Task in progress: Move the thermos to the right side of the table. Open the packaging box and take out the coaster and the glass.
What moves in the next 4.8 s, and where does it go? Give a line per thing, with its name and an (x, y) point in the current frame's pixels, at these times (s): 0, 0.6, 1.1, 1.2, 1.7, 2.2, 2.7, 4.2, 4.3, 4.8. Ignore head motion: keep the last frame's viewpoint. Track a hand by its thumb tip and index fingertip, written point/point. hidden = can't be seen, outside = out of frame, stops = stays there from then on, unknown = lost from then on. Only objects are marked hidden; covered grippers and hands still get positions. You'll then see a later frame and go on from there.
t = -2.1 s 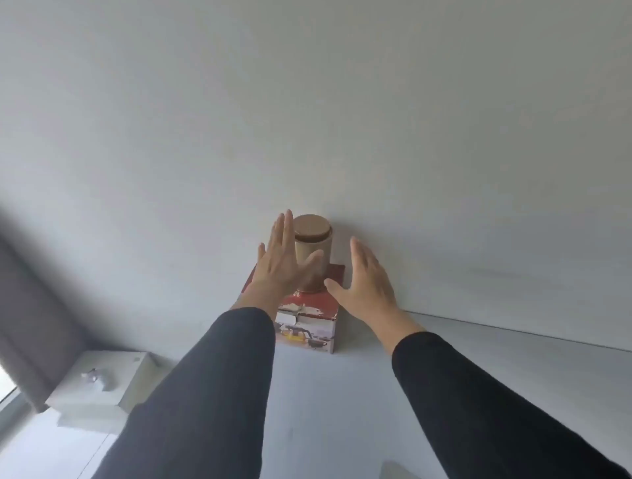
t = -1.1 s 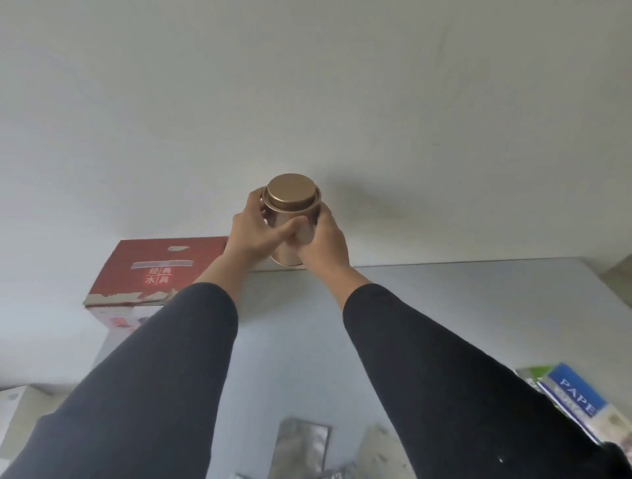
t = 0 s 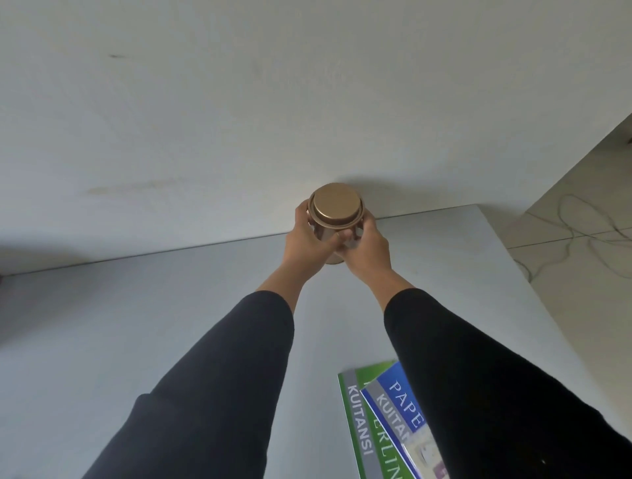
left hand: (348, 234)/(316, 202) (327, 242)/(273, 212) (72, 262)/(28, 236) outside outside outside outside outside outside outside
right hand: (329, 239)/(350, 208) (319, 260)/(346, 256) (121, 281)/(183, 255) (41, 298)/(120, 266) outside outside outside outside outside outside

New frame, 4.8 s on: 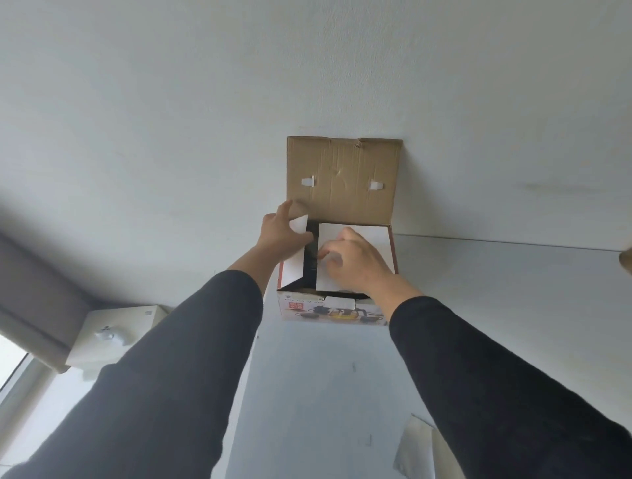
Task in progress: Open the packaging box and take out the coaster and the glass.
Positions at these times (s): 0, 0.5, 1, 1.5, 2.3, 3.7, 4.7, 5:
round wooden coaster stack: hidden hidden (368, 252) (368, 252) (361, 250) (366, 241) (580, 265) (574, 265)
round wooden coaster stack: hidden hidden hidden hidden hidden (311, 281) (480, 252) (482, 258)
left hand: (308, 233)/(290, 197) (272, 264)/(284, 240) (318, 295)/(289, 281) (312, 285)/(291, 290) (301, 290)/(293, 279) (311, 271)/(312, 258) (489, 257)/(489, 265) (496, 262)/(488, 269)
right hand: (328, 254)/(316, 255) (323, 267)/(327, 265) (413, 279)/(429, 257) (422, 311)/(431, 305) (359, 279)/(370, 235) (349, 260)/(382, 217) (564, 278)/(599, 252) (563, 277)/(587, 253)

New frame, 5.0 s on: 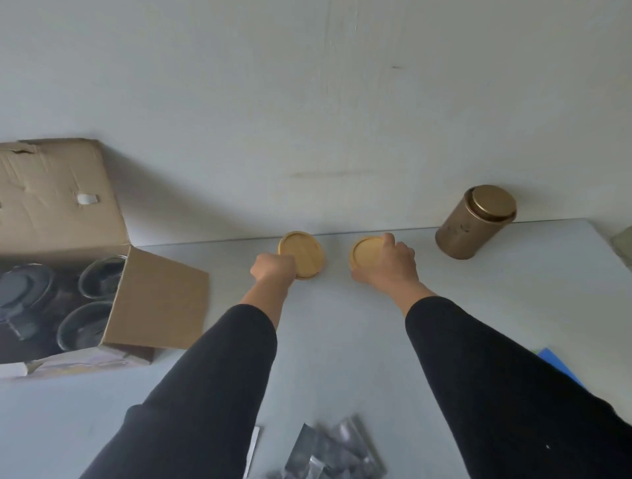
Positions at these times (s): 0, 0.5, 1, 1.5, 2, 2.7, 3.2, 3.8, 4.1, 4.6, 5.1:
round wooden coaster stack: (370, 255) (356, 250) (355, 248) (357, 248) (362, 251) stops
glass cup with black handle: (86, 327) (86, 327) (86, 327) (86, 327) (86, 327) (86, 327) (93, 319) (90, 317) (81, 305) (62, 312) (85, 301)
left hand: (287, 264)/(286, 271) (282, 266)/(280, 267) (323, 261)/(273, 233) (318, 257)/(269, 235) (141, 251)/(123, 225) (37, 345)/(23, 307) (39, 349)/(20, 309) (41, 350)/(22, 309) (41, 351)/(22, 309) (39, 350)/(23, 310) (35, 351)/(12, 313)
right hand: (353, 271)/(383, 239) (340, 261)/(366, 233) (338, 263)/(362, 228) (339, 254)/(364, 221) (202, 260)/(220, 227) (45, 344)/(87, 320) (58, 352)/(118, 295) (46, 354)/(113, 291) (39, 343)/(93, 282) (5, 359)/(70, 288) (25, 349)/(88, 284)

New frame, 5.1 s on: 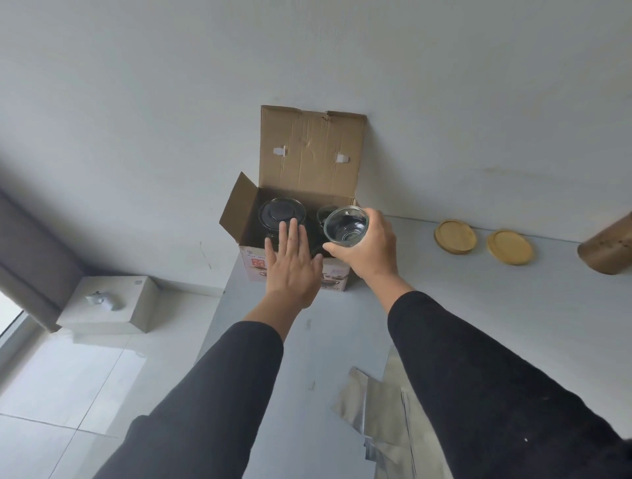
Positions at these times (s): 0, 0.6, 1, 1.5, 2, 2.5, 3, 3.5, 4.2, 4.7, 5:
glass cup with black handle: (346, 226) (505, 255) (524, 279) (519, 281) (531, 280) stops
glass cup with black handle: (329, 214) (329, 214) (329, 214) (329, 214) (329, 214) (329, 214) (329, 214) (331, 218) (336, 207) (381, 212) (443, 244)
left hand: (319, 250)/(300, 223) (460, 296)/(434, 260) (487, 317)/(451, 284) (486, 315)/(449, 285) (478, 310)/(446, 281) (393, 313)/(360, 296) (345, 309)/(290, 290) (348, 314)/(292, 288) (345, 314)/(291, 287) (357, 306)/(298, 288) (423, 316)/(363, 288)
right hand: (321, 245)/(357, 214) (484, 262)/(527, 249) (512, 286)/(544, 274) (510, 287)/(538, 276) (527, 281)/(570, 263) (428, 248)/(442, 230) (334, 233)/(350, 213) (320, 229)/(349, 211) (316, 222)/(349, 198) (355, 218)/(393, 200) (416, 246)/(452, 237)

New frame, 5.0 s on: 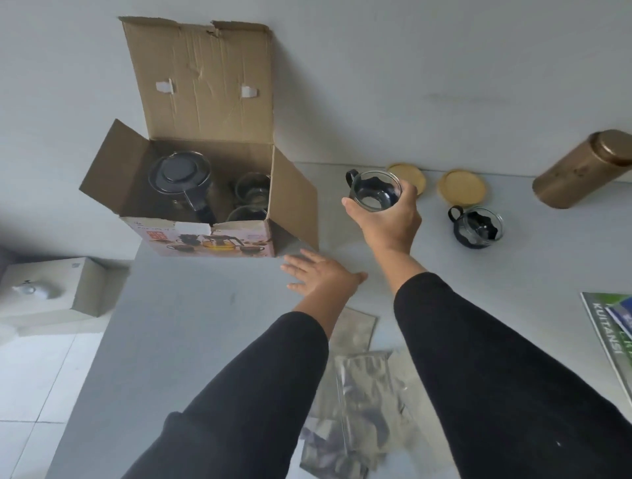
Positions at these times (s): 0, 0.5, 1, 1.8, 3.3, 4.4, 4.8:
glass cup with black handle: (376, 191) (419, 217) (416, 221) stops
glass cup with black handle: (248, 214) (248, 214) (248, 214) (248, 214) (242, 214) (446, 249) (493, 275)
left hand: (363, 275)/(298, 250) (378, 276)/(319, 241) (377, 276)/(318, 242) (297, 272)/(258, 261) (262, 281)/(200, 259) (383, 268)/(325, 251) (416, 285)/(359, 255)
right hand: (345, 197)/(389, 182) (391, 220)/(428, 214) (390, 226)/(430, 214) (301, 190)/(322, 166) (209, 220)/(238, 206) (413, 255)/(462, 237) (471, 289)/(504, 263)

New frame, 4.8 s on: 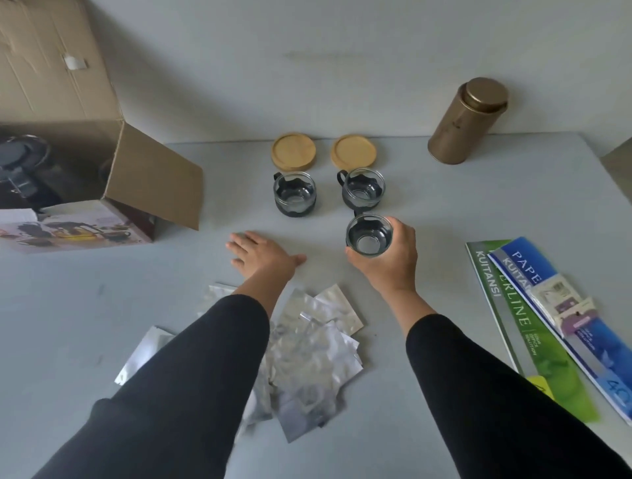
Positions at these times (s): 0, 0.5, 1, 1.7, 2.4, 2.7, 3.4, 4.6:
glass cup with black handle: (107, 172) (107, 172) (107, 172) (107, 172) (115, 178) (114, 180) (91, 121) (299, 241)
left hand: (302, 255)/(241, 231) (300, 256)/(242, 231) (278, 244)/(232, 234) (140, 256)/(56, 258) (132, 275)/(59, 260) (136, 274)/(59, 261) (145, 259)/(77, 252) (214, 261)/(152, 246)
right hand: (348, 252)/(379, 221) (358, 249)/(381, 218) (359, 233)/(387, 188) (84, 162)/(97, 137) (113, 186)/(127, 154) (115, 182)/(130, 153) (75, 153)/(121, 106) (283, 255)/(313, 225)

